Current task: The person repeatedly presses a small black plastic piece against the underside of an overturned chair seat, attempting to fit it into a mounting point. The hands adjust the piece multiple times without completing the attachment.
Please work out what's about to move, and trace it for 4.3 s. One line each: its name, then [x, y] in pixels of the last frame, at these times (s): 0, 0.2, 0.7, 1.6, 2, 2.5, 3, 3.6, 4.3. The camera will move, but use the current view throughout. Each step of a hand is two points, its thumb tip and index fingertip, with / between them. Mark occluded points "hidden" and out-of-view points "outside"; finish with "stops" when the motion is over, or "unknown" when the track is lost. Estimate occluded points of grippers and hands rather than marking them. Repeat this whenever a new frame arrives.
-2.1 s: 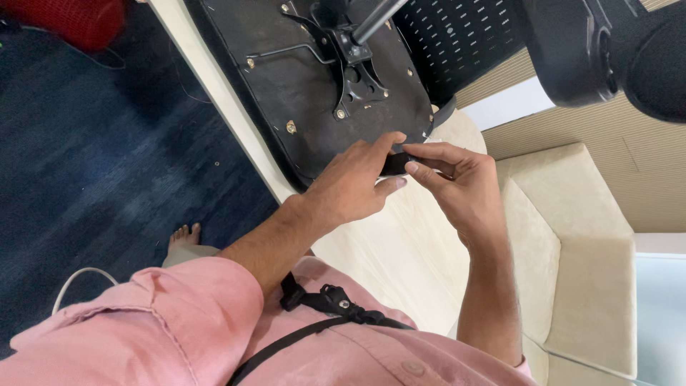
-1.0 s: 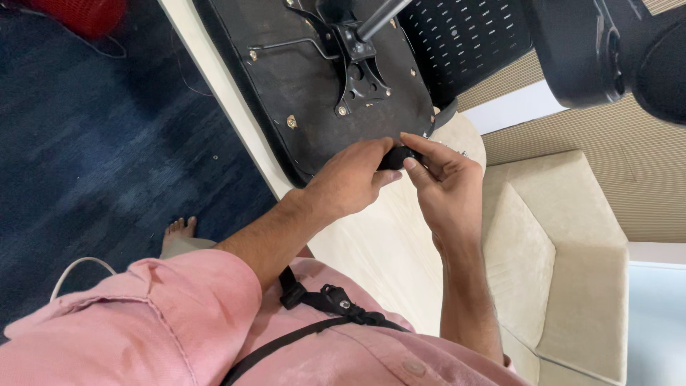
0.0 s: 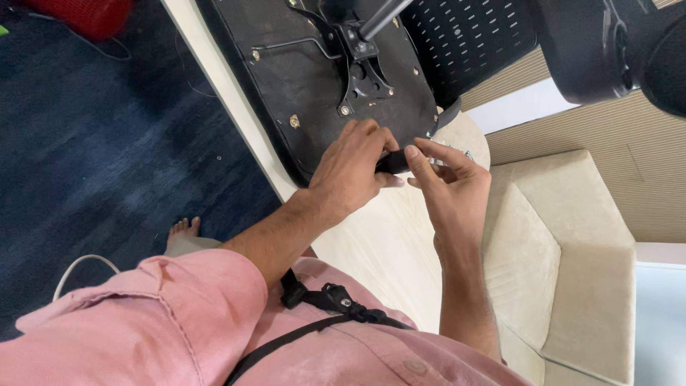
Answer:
right hand: [410, 154]/[416, 144] [410, 160]/[418, 139] [413, 162]/[420, 142] [416, 162]/[422, 145] [414, 162]/[417, 151] [410, 167]/[416, 148] [403, 171]/[395, 141] [414, 167]/[414, 147] [417, 159]/[423, 154]

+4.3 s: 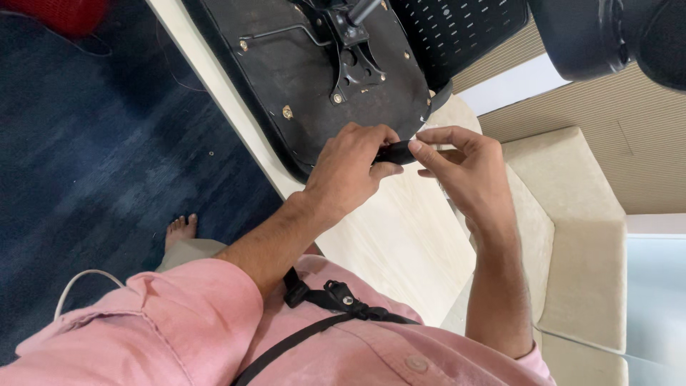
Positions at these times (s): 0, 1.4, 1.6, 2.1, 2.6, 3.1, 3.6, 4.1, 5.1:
left hand: [398, 170]/[391, 151] [400, 172]/[390, 146] [401, 168]/[392, 141] [397, 169]/[391, 143] [396, 170]/[387, 148] [397, 163]/[386, 131] [390, 161]/[389, 139] [398, 166]/[387, 148] [394, 166]/[386, 150]
right hand: [413, 147]/[420, 141] [407, 135]/[416, 153] [407, 153]/[411, 135] [406, 141]/[411, 137] [409, 136]/[413, 144] [413, 127]/[415, 140] [412, 152]/[415, 135] [407, 139]/[418, 151] [403, 140]/[415, 154]

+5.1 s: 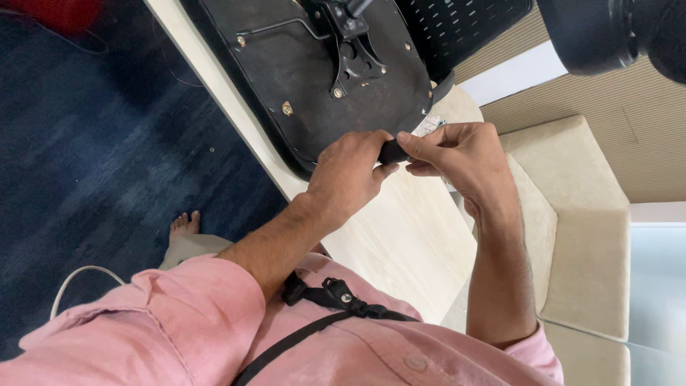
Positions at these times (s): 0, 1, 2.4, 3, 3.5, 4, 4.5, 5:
black-handled screwdriver: [389, 152] [381, 147] [365, 151] [366, 148] [367, 150] [363, 150] stops
left hand: [394, 165]/[386, 149] [333, 165]/[332, 166] [327, 166]/[324, 169] [334, 165]/[322, 174] [328, 169]/[319, 173] [340, 162]/[327, 167] [335, 162]/[323, 171] [332, 163]/[324, 168]
right hand: [404, 139]/[416, 153] [416, 152]/[417, 128] [380, 163]/[374, 135] [379, 121]/[403, 143] [379, 161]/[375, 133] [369, 127]/[403, 163] [380, 158]/[374, 130] [373, 137]/[394, 152]

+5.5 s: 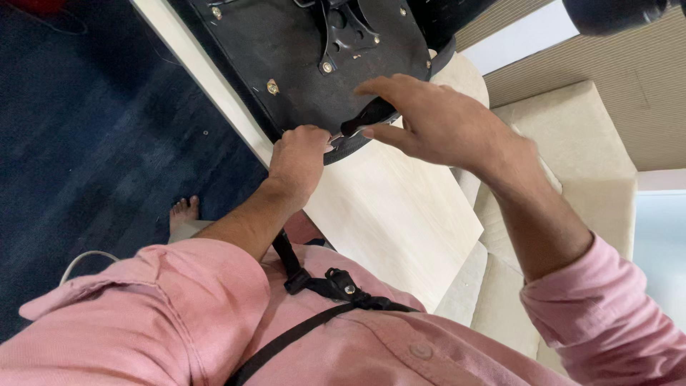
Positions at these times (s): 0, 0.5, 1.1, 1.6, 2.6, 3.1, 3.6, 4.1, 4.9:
black-handled screwdriver: [360, 120] [365, 133] [361, 124] [357, 121] [382, 121] [379, 118] [380, 112] [381, 120] [385, 132]
left hand: [326, 146]/[318, 151] [322, 149]/[321, 152] [324, 146]/[321, 150] [326, 143]/[321, 145] [384, 139]/[377, 109] [391, 131]/[387, 108] [392, 135]/[380, 110] [396, 144]/[384, 113] [399, 149]/[385, 122]
right hand: [364, 132]/[366, 85] [383, 144]/[391, 125] [374, 86]/[395, 131] [360, 128]/[372, 119] [381, 133]/[364, 123] [398, 119]/[379, 108] [387, 116]/[376, 89] [389, 120]/[392, 96] [393, 120]/[410, 125]

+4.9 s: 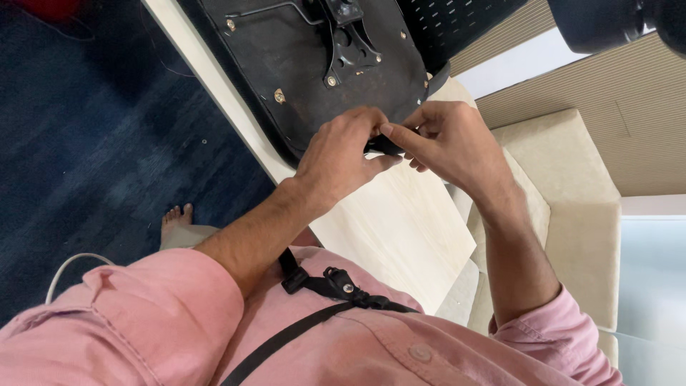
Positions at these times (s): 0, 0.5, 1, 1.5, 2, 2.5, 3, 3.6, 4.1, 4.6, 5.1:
left hand: [395, 160]/[382, 133] [400, 155]/[389, 119] [399, 156]/[389, 118] [400, 155]/[393, 125] [397, 150]/[386, 121] [394, 156]/[388, 139] [397, 150]/[389, 133] [402, 158]/[388, 143] [400, 145]/[385, 140] [400, 148]/[393, 133] [393, 147]/[388, 133]
right hand: [390, 131]/[407, 136] [401, 115]/[405, 123] [401, 121]/[413, 136] [399, 128]/[418, 138] [402, 134]/[414, 109] [410, 138]/[416, 110] [412, 144]/[411, 119] [402, 142]/[412, 135] [400, 115]/[416, 148] [394, 123]/[409, 138] [398, 124]/[408, 134]

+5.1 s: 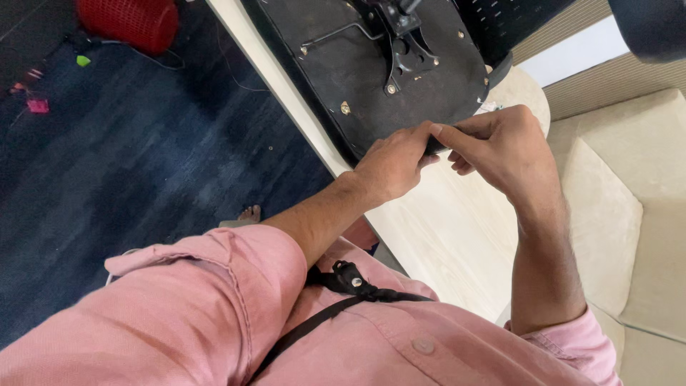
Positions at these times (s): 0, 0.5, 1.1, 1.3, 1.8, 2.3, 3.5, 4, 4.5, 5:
black-handled screwdriver: [433, 144] [431, 142] [428, 141] [430, 138] [427, 136] [426, 134] [431, 124] [428, 135] [431, 137] [434, 143]
left hand: [435, 153]/[430, 139] [432, 154]/[429, 140] [434, 154]/[429, 138] [436, 152]/[431, 133] [437, 156]/[416, 131] [437, 156]/[415, 130] [445, 139]/[432, 111] [443, 147]/[434, 120] [449, 157]/[435, 119] [440, 162]/[437, 133]
right hand: [437, 130]/[448, 139] [435, 127]/[444, 136] [432, 130]/[437, 128] [436, 142]/[436, 125] [441, 137]/[447, 116] [441, 135]/[441, 115] [443, 132]/[457, 99] [447, 124]/[470, 128] [447, 126]/[454, 126] [445, 146]/[448, 129]

